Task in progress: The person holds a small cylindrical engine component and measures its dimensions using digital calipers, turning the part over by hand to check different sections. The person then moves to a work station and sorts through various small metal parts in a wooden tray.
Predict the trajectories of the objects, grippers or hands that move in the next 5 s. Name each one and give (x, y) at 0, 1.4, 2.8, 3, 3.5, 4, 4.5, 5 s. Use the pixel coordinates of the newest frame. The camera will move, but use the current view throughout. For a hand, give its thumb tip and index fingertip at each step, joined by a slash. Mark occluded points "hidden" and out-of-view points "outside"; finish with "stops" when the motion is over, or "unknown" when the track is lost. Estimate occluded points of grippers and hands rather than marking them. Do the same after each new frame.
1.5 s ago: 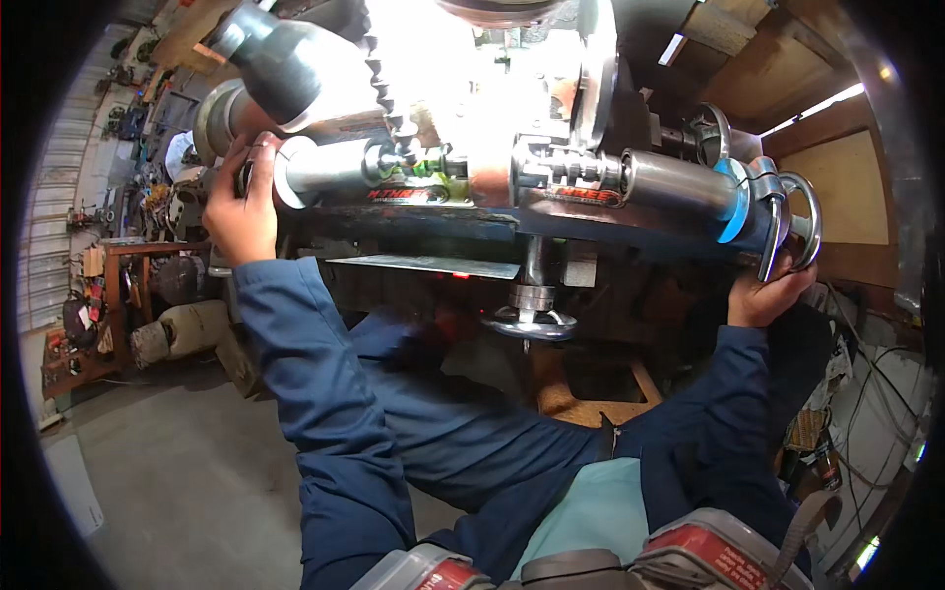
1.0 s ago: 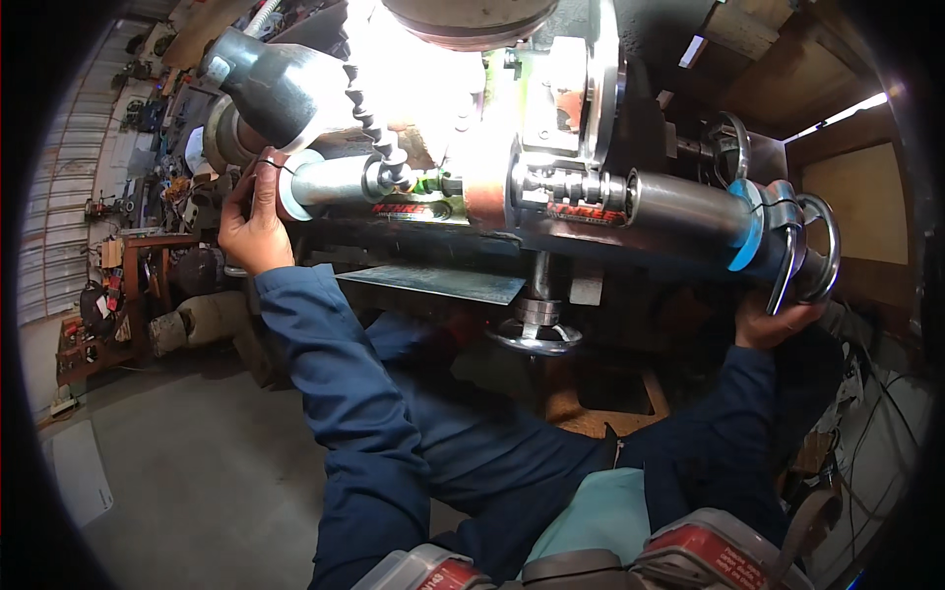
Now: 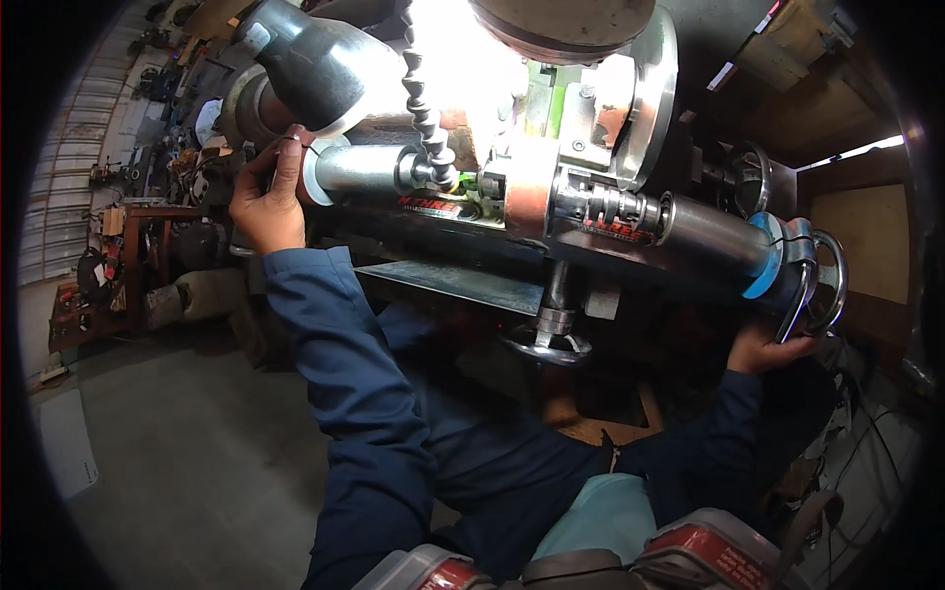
right hand: (784, 308)/(818, 313) (812, 316)/(837, 309) (838, 292)/(845, 275) (840, 286)/(844, 269) (843, 270)/(844, 254) (839, 254)/(840, 242) (836, 235)/(835, 231) (823, 216)/(818, 229)

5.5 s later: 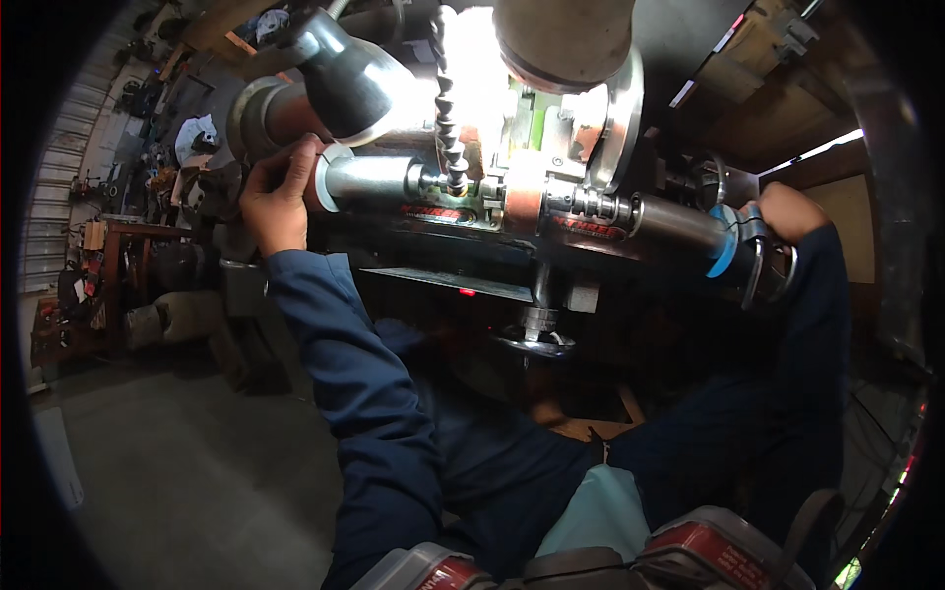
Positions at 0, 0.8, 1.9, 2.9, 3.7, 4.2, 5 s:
chrome spindle handwheel: (778, 258) (774, 287) (770, 309) stops
segmented flexible coolant hose: (446, 103) (446, 103) (451, 80) (388, 95) (432, 114) stops
left hand: (311, 145)/(301, 150) (312, 170)/(308, 163) (315, 169)/(310, 167) (311, 173)/(303, 170) (301, 223)/(287, 204) (261, 265)/(251, 250) (261, 292)/(271, 283)
right hand: (745, 209)/(753, 220) (797, 278)/(801, 252) (440, 152)/(491, 139) (400, 176)/(421, 138) (759, 272)/(764, 247) (729, 375)/(752, 362) (593, 310)/(593, 301)

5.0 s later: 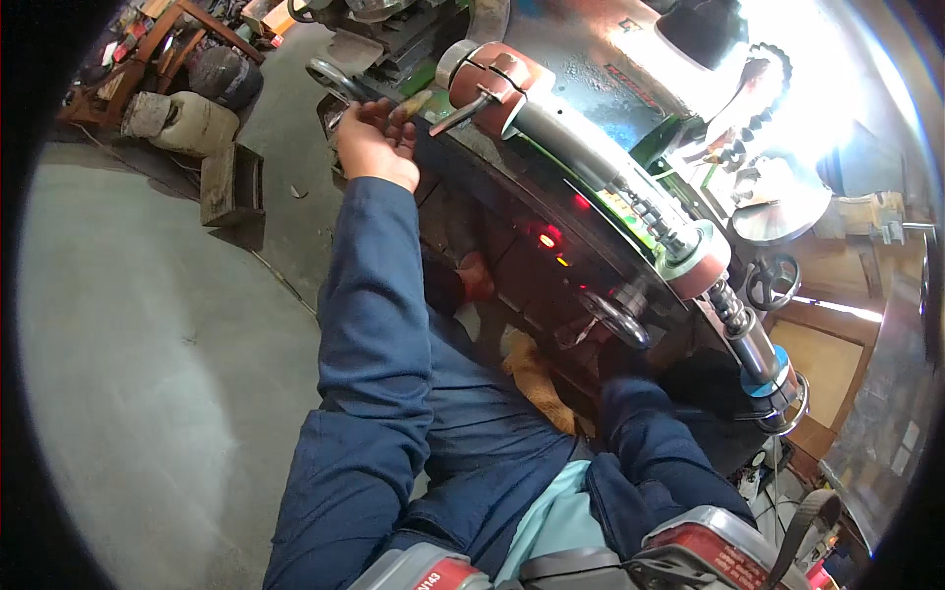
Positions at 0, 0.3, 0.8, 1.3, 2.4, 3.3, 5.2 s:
dark rectangular metal sheet: (569, 221) (569, 221) (569, 221) (569, 221) (564, 190) (579, 159) (633, 159)
left hand: (347, 113)/(366, 111) (399, 144)/(416, 146) (560, 246)/(554, 241) (520, 206)/(509, 211) (626, 236)/(533, 147) (630, 236)/(563, 113) (661, 241)/(664, 114)
right hand: (600, 322)/(603, 315) (600, 317)/(604, 309) (590, 340)/(591, 327) (790, 428)/(800, 408) (784, 333)/(797, 334) stops

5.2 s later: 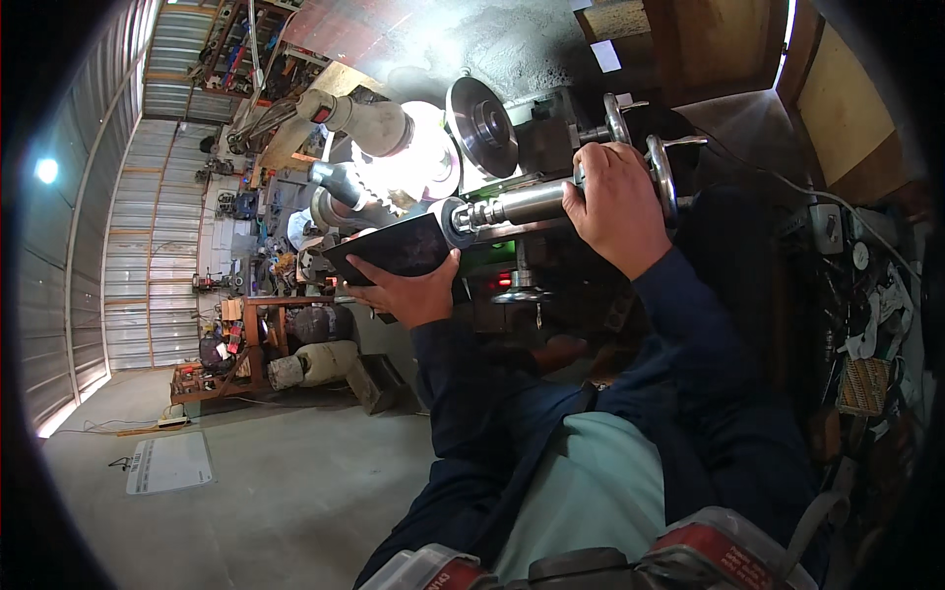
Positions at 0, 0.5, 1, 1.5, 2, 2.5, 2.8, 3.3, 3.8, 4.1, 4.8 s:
dark rectangular metal sheet: (393, 252) (391, 262) (423, 321) (348, 389) (450, 320) hidden hidden hidden hidden hidden hidden
white rag: (886, 317) (886, 317) (886, 317) (886, 317) (886, 317) (886, 317) (886, 317) (886, 317) (906, 321) (912, 331) (912, 331)
dial gauge: hidden hidden hidden hidden hidden hidden hidden (859, 254) (859, 254) (859, 254) (903, 315)
left hand: (452, 253)/(345, 259) (448, 259)/(350, 272) (479, 294)/(391, 327) (365, 355)/(330, 409) (476, 318)/(424, 324) (466, 351)/(437, 350) (469, 338)/(442, 335) (458, 336)/(446, 343) (442, 315)/(414, 312) (473, 320)/(413, 307) (472, 316)/(416, 303)
right hand: (573, 185)/(583, 165) (573, 183)/(585, 163) (587, 171)/(590, 151) (610, 170)/(615, 152) (611, 210)/(622, 181) (589, 209)/(600, 190) (611, 251)/(625, 197) (755, 335)/(764, 326) (895, 345)/(906, 343) (847, 323)/(874, 318) (894, 314)/(912, 315)

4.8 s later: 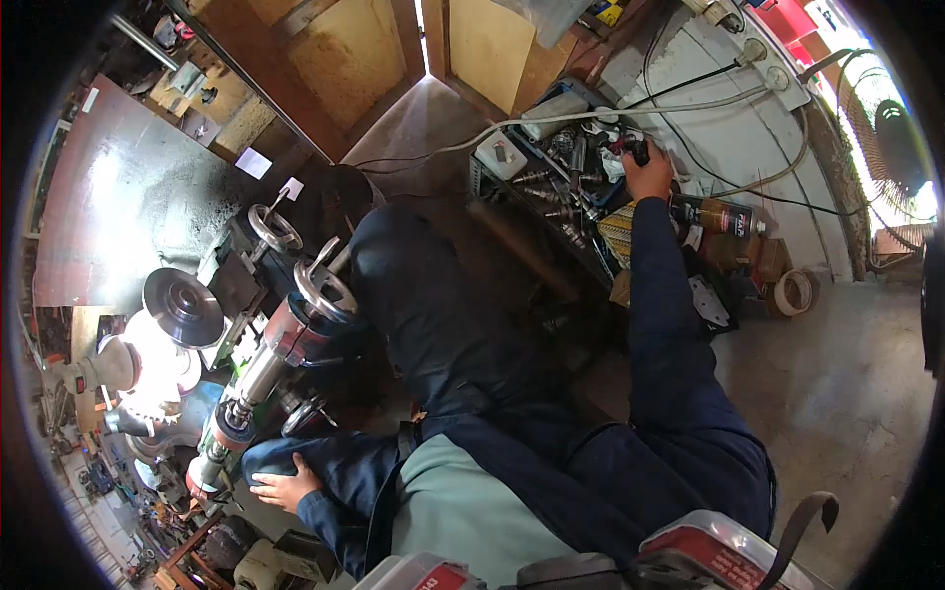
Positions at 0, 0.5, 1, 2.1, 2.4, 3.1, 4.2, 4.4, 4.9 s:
chrome spindle handwheel: (325, 289) (325, 289) (325, 289) (336, 269) (334, 273) (321, 286) (342, 273) (346, 266) (331, 276)
dial gauge: (635, 149) (613, 141) hidden hidden hidden hidden hidden hidden hidden
thin metal rod tool: hidden (580, 185) (448, 226) (232, 445) (233, 443) (259, 435) (229, 437) (226, 440) (246, 444)
left hand: (294, 456)/(250, 477) (268, 480)/(258, 490) (342, 394)/(333, 370) (232, 445)/(229, 443) (237, 443)/(229, 442) (253, 438)/(255, 442) (230, 446)/(228, 440) (224, 446)/(224, 440) (245, 444)/(250, 442)
right hand: (625, 156)/(647, 140) (582, 191)/(593, 180) (455, 245)/(443, 226) (322, 269)/(303, 242) (316, 271)/(302, 245) (318, 294)/(300, 256) (336, 268)/(335, 225) (304, 256)/(304, 233) (315, 269)/(302, 250)

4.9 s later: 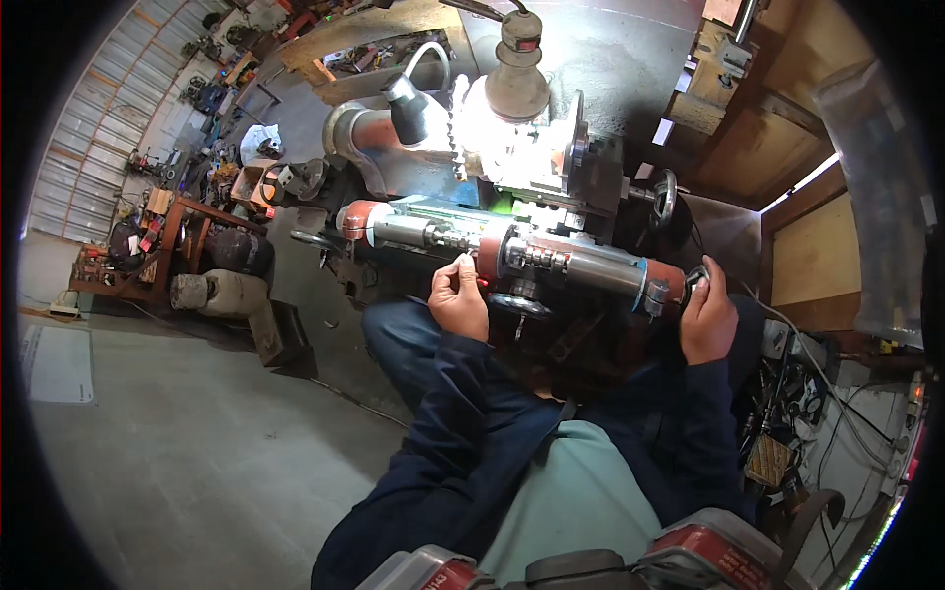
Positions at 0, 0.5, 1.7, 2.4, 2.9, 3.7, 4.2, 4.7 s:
thin metal rod tool: (464, 261) (499, 296) (512, 262) (519, 301) (503, 268) (510, 257) (512, 265) hidden
left hand: (465, 260)/(467, 264) (471, 266)/(480, 272) (518, 256)/(514, 257) (514, 270)/(503, 280) (500, 268)/(497, 265) (512, 259)/(510, 256) (516, 267)/(515, 268) (520, 276)/(509, 277)
right hand: (704, 280)/(706, 258) (698, 308)/(719, 285) (689, 266)/(698, 238) (710, 271)/(736, 243) (701, 298)/(716, 264) (698, 309)/(718, 275) (690, 318)/(718, 294) (681, 323)/(701, 298)

